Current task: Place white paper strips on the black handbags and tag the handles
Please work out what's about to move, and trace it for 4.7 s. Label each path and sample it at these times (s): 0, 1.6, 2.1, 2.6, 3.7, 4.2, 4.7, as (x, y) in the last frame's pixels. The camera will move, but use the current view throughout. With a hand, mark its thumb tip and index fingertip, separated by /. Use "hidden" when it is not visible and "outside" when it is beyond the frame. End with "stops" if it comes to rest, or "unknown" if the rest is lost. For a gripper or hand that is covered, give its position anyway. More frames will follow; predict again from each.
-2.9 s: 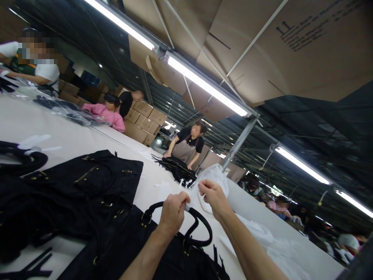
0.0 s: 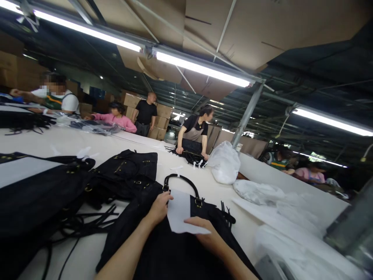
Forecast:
black handbag: (172, 243) (178, 251) (179, 248) (180, 258) (181, 265) (179, 259) (178, 260)
white paper strip: (181, 213) (176, 243) (177, 244) (178, 248) outside (179, 256) (178, 254)
left hand: (164, 206)/(173, 199) outside outside outside outside outside outside/(163, 259)

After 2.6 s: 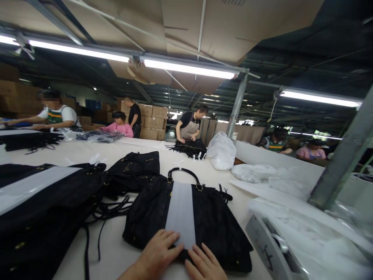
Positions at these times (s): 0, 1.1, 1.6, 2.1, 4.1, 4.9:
white paper strip: (181, 215) (183, 237) (184, 223) (183, 222) (183, 223) (185, 217)
piece of clear tape: hidden hidden hidden hidden (225, 242) (188, 211)
left hand: (179, 255)/(184, 245) (165, 260)/(166, 268) (164, 246)/(168, 246) (163, 244)/(172, 227) (194, 246)/(191, 227) (180, 224)/(190, 220)
right hand: (194, 266)/(188, 262) (200, 273)/(193, 260) unknown

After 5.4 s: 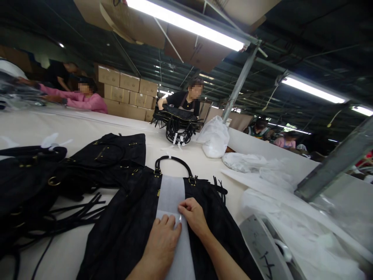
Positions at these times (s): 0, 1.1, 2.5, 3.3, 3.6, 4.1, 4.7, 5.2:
white paper strip: (174, 222) (173, 224) (172, 230) (171, 215) (170, 215) (171, 217) (172, 216) (173, 221)
piece of clear tape: hidden hidden (167, 220) (159, 209) (162, 205) (160, 200) (173, 186) (163, 202)
left hand: (172, 233)/(180, 226) (162, 230)/(172, 222) (169, 253)/(170, 235) (170, 256)/(170, 237) (171, 256)/(171, 236) (170, 256)/(169, 236) (170, 256)/(169, 236) (171, 253)/(170, 236)
right hand: (180, 207)/(180, 209) (222, 215)/(222, 220) (169, 220)/(167, 222) (159, 204)/(160, 208) (163, 203)/(164, 203) (161, 196)/(166, 202) (168, 183)/(172, 188) (163, 198)/(169, 201)

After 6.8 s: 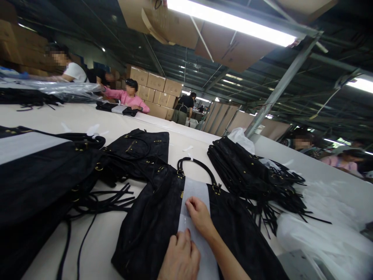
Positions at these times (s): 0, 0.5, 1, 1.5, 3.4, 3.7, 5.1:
white paper strip: (197, 227) (198, 227) (198, 230) (197, 228) (201, 233) (201, 233) (192, 236)
left hand: (198, 258)/(193, 242) (198, 265)/(194, 248) (195, 263)/(193, 253) (194, 263)/(192, 250) (198, 261)/(202, 241) (188, 250)/(196, 244) (200, 263)/(196, 239)
right hand: (186, 201)/(188, 207) (184, 205)/(187, 205) (184, 212)/(189, 208) (182, 223)/(187, 208) outside outside (231, 260)/(225, 263)

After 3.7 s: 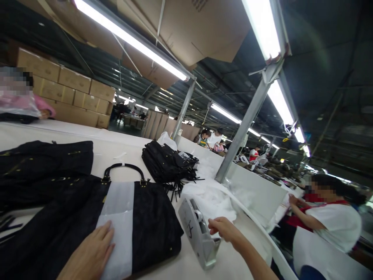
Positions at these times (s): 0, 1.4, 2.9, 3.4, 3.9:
white paper strip: (117, 224) (102, 226) (90, 199) stops
piece of clear tape: hidden (135, 214) hidden (106, 213) (106, 213)
left hand: (103, 244)/(115, 236) (117, 248)/(116, 233) unknown
right hand: (210, 221)/(210, 230) (129, 222)/(130, 230) (106, 219)/(116, 201) (117, 208)/(115, 205) (132, 256)/(128, 243)

